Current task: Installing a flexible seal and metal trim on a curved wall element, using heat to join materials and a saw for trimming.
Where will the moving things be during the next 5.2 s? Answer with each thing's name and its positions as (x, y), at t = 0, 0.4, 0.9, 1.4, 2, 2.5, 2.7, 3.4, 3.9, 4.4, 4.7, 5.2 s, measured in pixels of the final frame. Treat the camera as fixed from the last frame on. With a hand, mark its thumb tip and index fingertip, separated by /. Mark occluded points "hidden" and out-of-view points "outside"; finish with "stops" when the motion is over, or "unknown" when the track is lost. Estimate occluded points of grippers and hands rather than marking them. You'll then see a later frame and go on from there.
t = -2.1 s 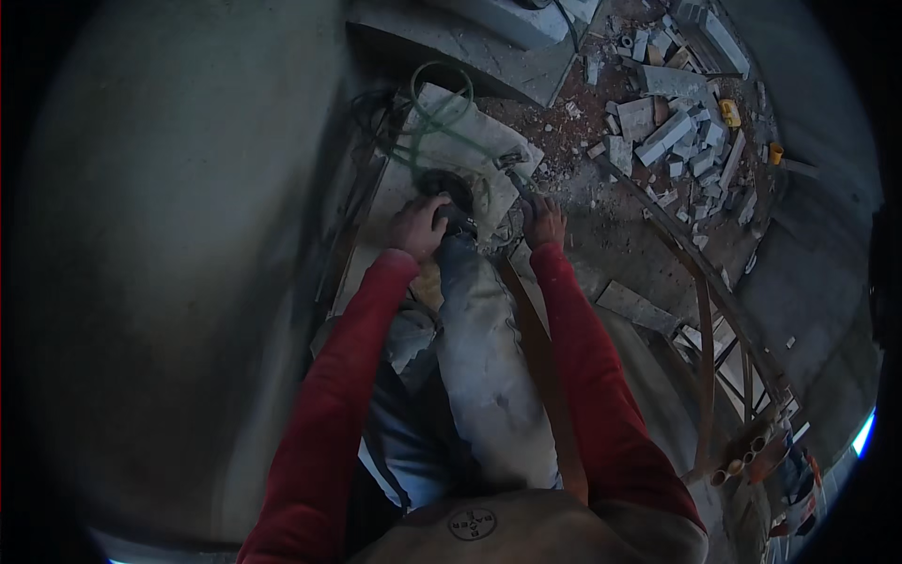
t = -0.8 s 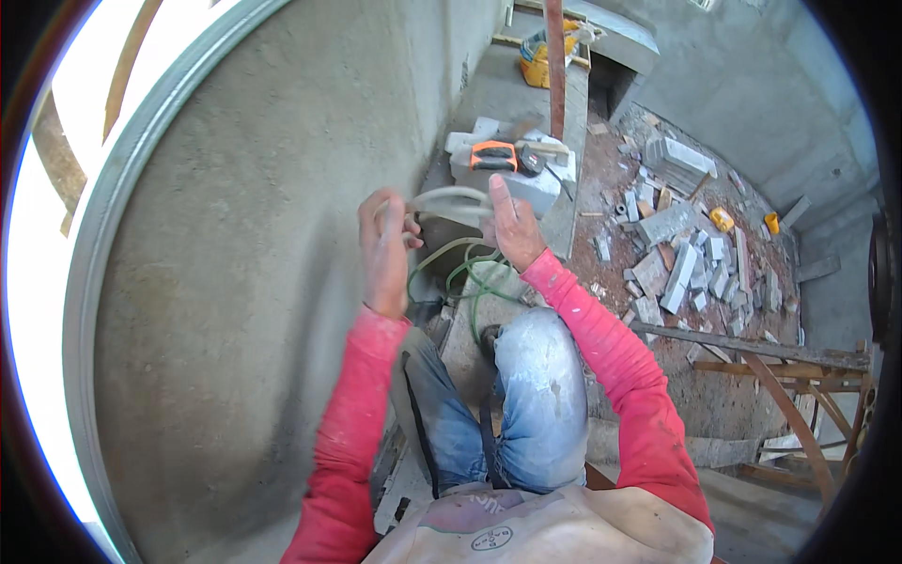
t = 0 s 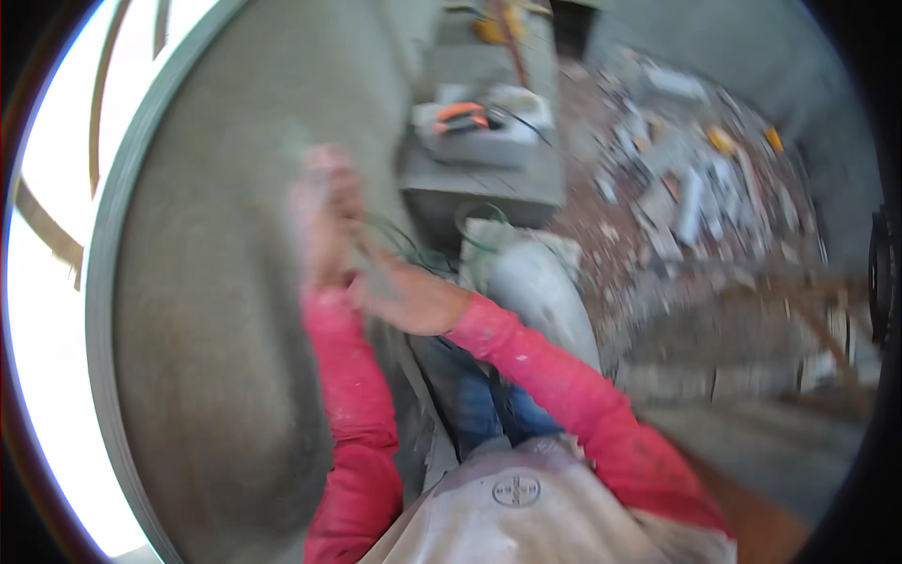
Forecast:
translucent green flexible hose: (369, 233) (380, 217) (352, 291) (346, 284) (381, 268) (324, 314) (404, 286) (429, 264) (410, 263) (419, 267) (419, 291) (409, 277)
left hand: (301, 156)/(333, 173) (272, 189)/(312, 190) (343, 260)/(372, 279) (294, 228)/(317, 267) (260, 237)/(267, 276) (197, 328)/(232, 361) (228, 309)/(259, 346) (275, 240)/(289, 292) (267, 255)/(285, 304) (292, 231)/(298, 289) (246, 271)/(279, 325) (289, 249)/(319, 255)
right hand: (365, 283)/(360, 243) (387, 221)/(382, 206) (376, 254)/(362, 245) (368, 298)/(377, 267) (497, 374)/(493, 353) (336, 372)/(322, 315) (327, 380)/(319, 326) (360, 367)/(354, 287) (367, 345)/(390, 320) (363, 327)/(366, 289) (357, 327)/(353, 317) (365, 324)/(364, 314)

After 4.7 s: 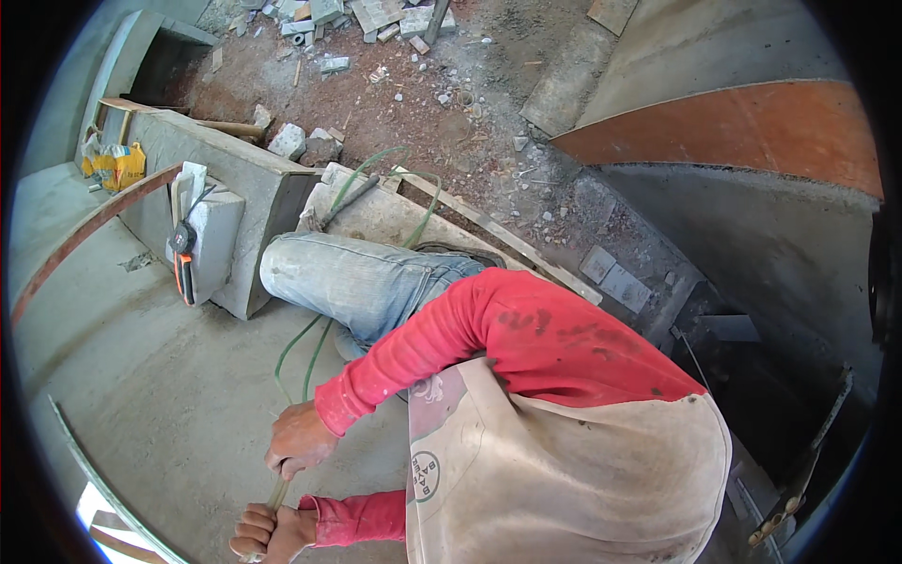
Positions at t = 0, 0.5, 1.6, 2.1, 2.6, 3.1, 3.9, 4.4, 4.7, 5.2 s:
translucent green flexible hose: (306, 378) (286, 388) (227, 453) (249, 447) (264, 464) (276, 465) (266, 458) (271, 442) (257, 446) (256, 417)
left hand: (231, 562)/(264, 549) (224, 535)/(232, 511) (183, 503)/(186, 484) (219, 484)/(230, 448) (247, 502)/(237, 448) (264, 473)/(296, 474) (266, 490)/(289, 466) (278, 458)/(279, 449) (269, 465)/(279, 452) (271, 441)/(301, 458)
right hand: (294, 481)/(292, 472) (296, 469)/(295, 459) (260, 339)/(256, 344) (266, 439)/(244, 435) (246, 432)/(224, 431) (273, 464)/(254, 463) (281, 447)/(261, 450) (280, 425)/(259, 442) (276, 437)/(261, 437) (316, 435)/(301, 432)

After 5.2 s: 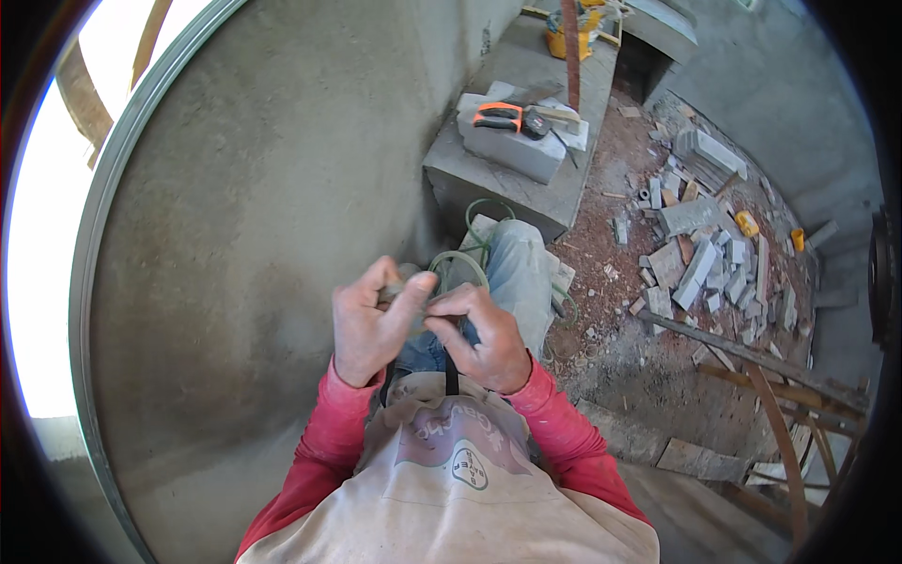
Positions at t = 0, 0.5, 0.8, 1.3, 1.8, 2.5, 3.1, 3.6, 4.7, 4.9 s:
translucent green flexible hose: (451, 258) (452, 285) (442, 305) (413, 308) (396, 301) (424, 290) (420, 302) (403, 294) (415, 304) (418, 304)
left hand: (427, 277)/(394, 304) (423, 279)/(422, 302) (424, 279)/(432, 277) (391, 304)/(405, 304) (357, 313)/(384, 309) (429, 300)/(426, 298) (451, 343)/(441, 322) (429, 335)/(415, 320) (447, 347)/(444, 344) (451, 352)/(447, 349)
right hand: (429, 328)/(438, 315) (454, 318)/(450, 296) (444, 305)/(461, 294) (430, 291)/(424, 289) (492, 331)/(512, 294) (487, 336)/(485, 312) (504, 373)/(513, 375) (483, 373)/(486, 366) (482, 379)/(484, 374) (481, 378)/(482, 373)

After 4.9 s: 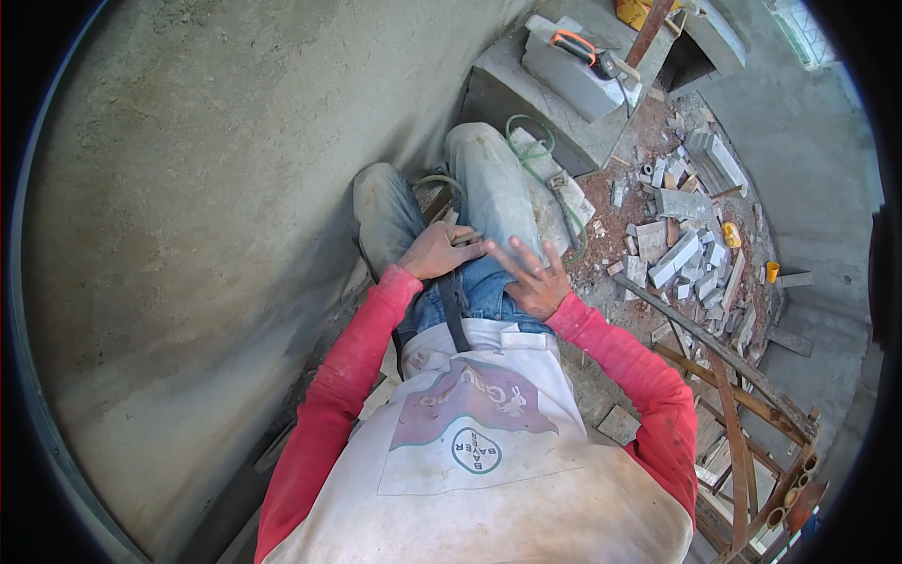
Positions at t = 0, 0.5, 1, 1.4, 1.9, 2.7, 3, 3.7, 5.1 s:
translucent green flexible hose: (455, 192) (453, 196) (438, 185) (441, 188) (369, 210) (395, 216) (399, 218) stops
green lighter: hidden hidden (536, 293) (517, 202) (408, 213) (421, 223) stops
left hand: (485, 249)/(474, 248) (486, 241)/(485, 230) (462, 219)/(458, 225) (433, 211)/(431, 210) (344, 230)/(367, 239) (381, 227)/(391, 243) (386, 227)/(393, 235) (387, 228)/(394, 225) (404, 228)/(393, 228)
right hand: (510, 284)/(511, 279) (520, 290)/(525, 293) (551, 303)/(548, 294) (504, 205)/(508, 203) (394, 181)/(396, 216) (411, 204)/(416, 231) (414, 210)/(412, 233) (414, 204)/(415, 232) (421, 202)/(422, 229)

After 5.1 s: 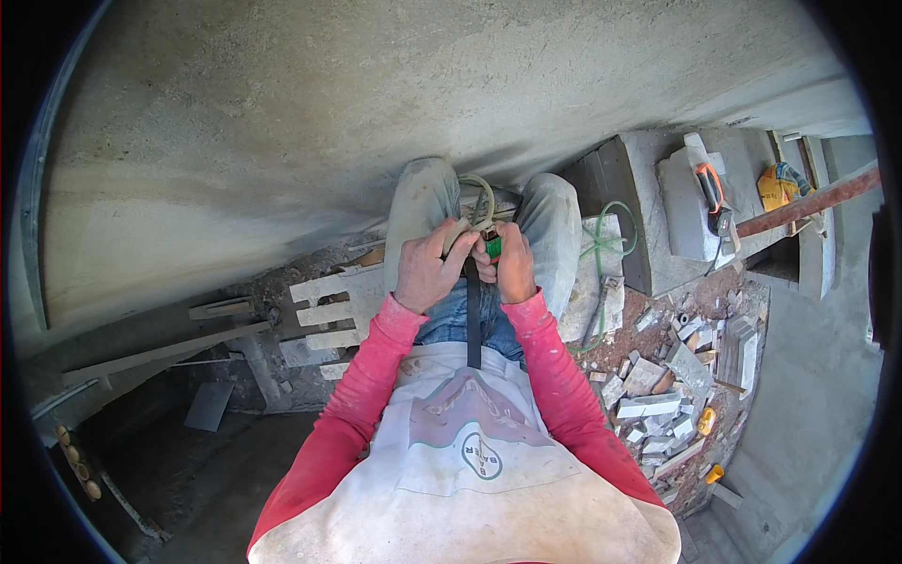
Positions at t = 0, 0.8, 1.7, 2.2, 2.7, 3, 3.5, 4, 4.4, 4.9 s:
translucent green flexible hose: (479, 221) (474, 226) (470, 226) (469, 225) (471, 223) (474, 219) (476, 221) (469, 220) (463, 222) (460, 226)
left hand: (472, 237)/(461, 228) (467, 230)/(467, 241) (455, 220)/(440, 257) (453, 219)/(443, 254) (457, 221)/(452, 249) (464, 225)/(462, 241) (464, 228)/(459, 238) (453, 228)/(449, 230) (444, 219)/(444, 237) (445, 219)/(444, 249)
right hand: (500, 224)/(483, 247) (481, 239)/(478, 234) (486, 225)/(470, 240) (483, 232)/(473, 237) (494, 221)/(478, 247) (495, 221)/(477, 246) (499, 220)/(483, 244) (494, 219)/(478, 246) (488, 221)/(476, 243) (475, 233)/(472, 233)

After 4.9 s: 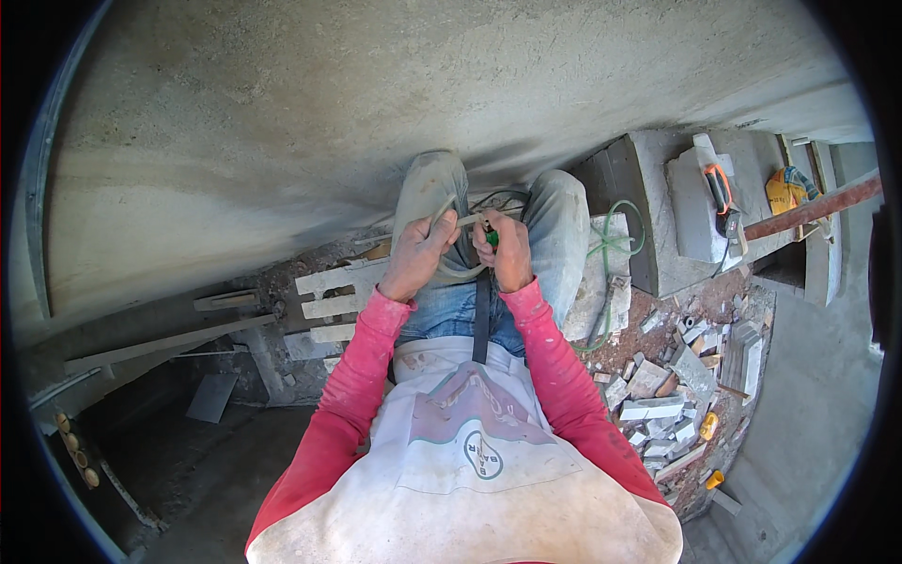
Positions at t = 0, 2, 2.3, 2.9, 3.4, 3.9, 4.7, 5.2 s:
left hand: (452, 211)/(451, 242) (457, 215)/(452, 242) (465, 217)/(455, 238) (468, 223)/(458, 225) (458, 217)/(453, 243) stops
right hand: (483, 227)/(479, 227) (480, 239)/(478, 223) (483, 244)/(484, 225) (482, 245)/(490, 222) (477, 251)/(481, 225) (499, 222)/(478, 222) (478, 245)/(479, 230) (486, 237)/(481, 242)

